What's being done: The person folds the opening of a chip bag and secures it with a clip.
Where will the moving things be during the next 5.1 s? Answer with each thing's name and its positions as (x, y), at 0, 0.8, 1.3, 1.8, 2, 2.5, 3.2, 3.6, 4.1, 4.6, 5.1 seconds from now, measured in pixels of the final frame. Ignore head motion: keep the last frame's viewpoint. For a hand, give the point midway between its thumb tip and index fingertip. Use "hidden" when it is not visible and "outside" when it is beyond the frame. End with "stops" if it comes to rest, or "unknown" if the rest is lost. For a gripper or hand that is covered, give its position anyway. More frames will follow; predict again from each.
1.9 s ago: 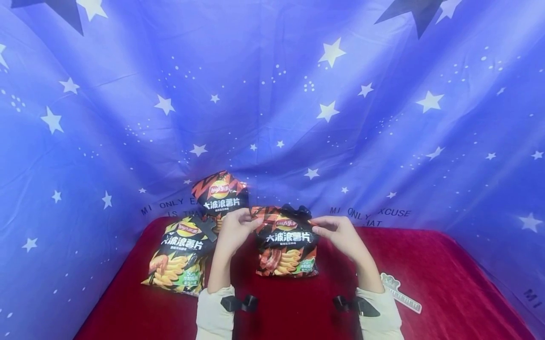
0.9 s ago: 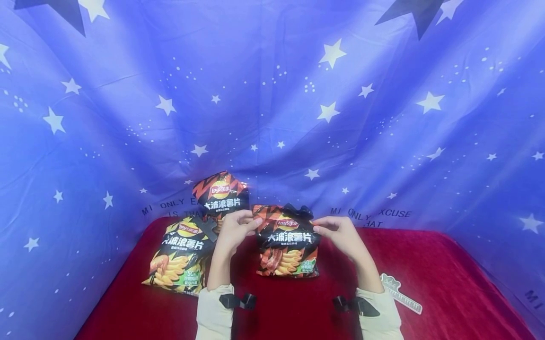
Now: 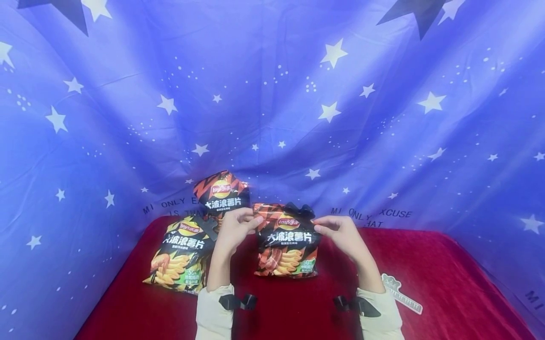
red and black chip bag with a black clip: (286, 241) (258, 247) (236, 251) (220, 257) (216, 259) (220, 269) (221, 273) (226, 276) stops
left hand: (267, 217) (234, 221) (211, 225) (198, 226) (195, 228) (195, 234) (193, 229) (194, 210) (196, 188) (209, 192) (216, 195)
right hand: (321, 226) (294, 229) (270, 232) (253, 234) (250, 237) (251, 246) (252, 251) (257, 238) (262, 198) stops

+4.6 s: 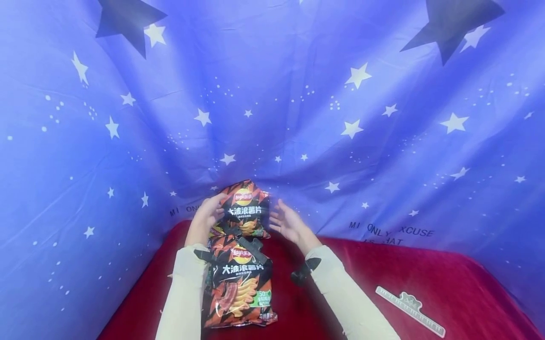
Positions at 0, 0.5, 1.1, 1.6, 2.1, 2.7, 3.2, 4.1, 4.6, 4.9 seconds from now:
orange and black chip bag: (244, 209) (246, 208) (263, 199) (295, 207) (310, 234) (309, 247) (306, 251) stops
left hand: (233, 198) (239, 201) (247, 194) (280, 201) (290, 220) (286, 232) (284, 234) (288, 231) (306, 217) (322, 227)
right hand: (283, 205) (282, 204) (300, 201) (335, 204) (350, 233) (349, 248) (347, 255) (346, 247) (346, 250) (344, 252)

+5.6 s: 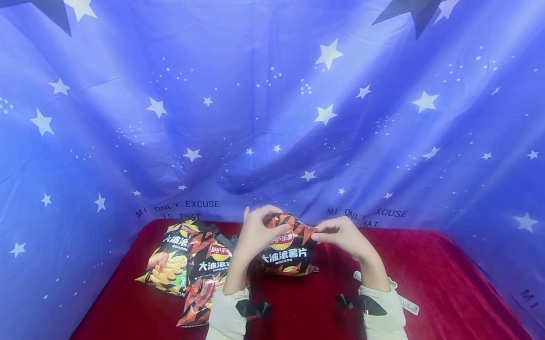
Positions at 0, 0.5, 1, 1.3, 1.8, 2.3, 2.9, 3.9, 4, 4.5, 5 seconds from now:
left hand: (295, 221) (293, 220) (292, 220) (291, 219) (290, 219) (290, 219) (290, 219) (286, 218) (286, 218) (284, 216) (282, 216)

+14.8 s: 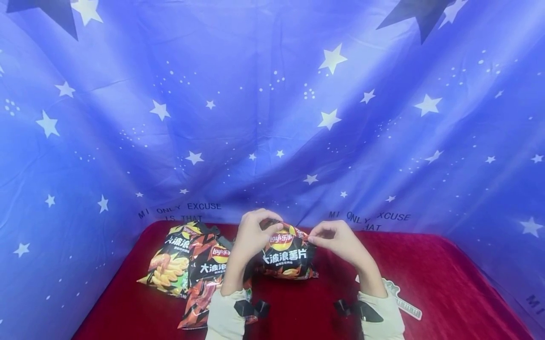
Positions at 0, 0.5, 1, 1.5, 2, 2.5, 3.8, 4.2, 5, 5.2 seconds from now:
long white bag clip: (391, 294) (391, 294) (391, 294) (391, 294) (386, 296) (386, 296) (354, 232) (333, 218) (322, 222) (319, 225)
right hand: (316, 240) (334, 217) (364, 241) (391, 274) (399, 285) (402, 287) (366, 231) (350, 215) (337, 217) (333, 219)

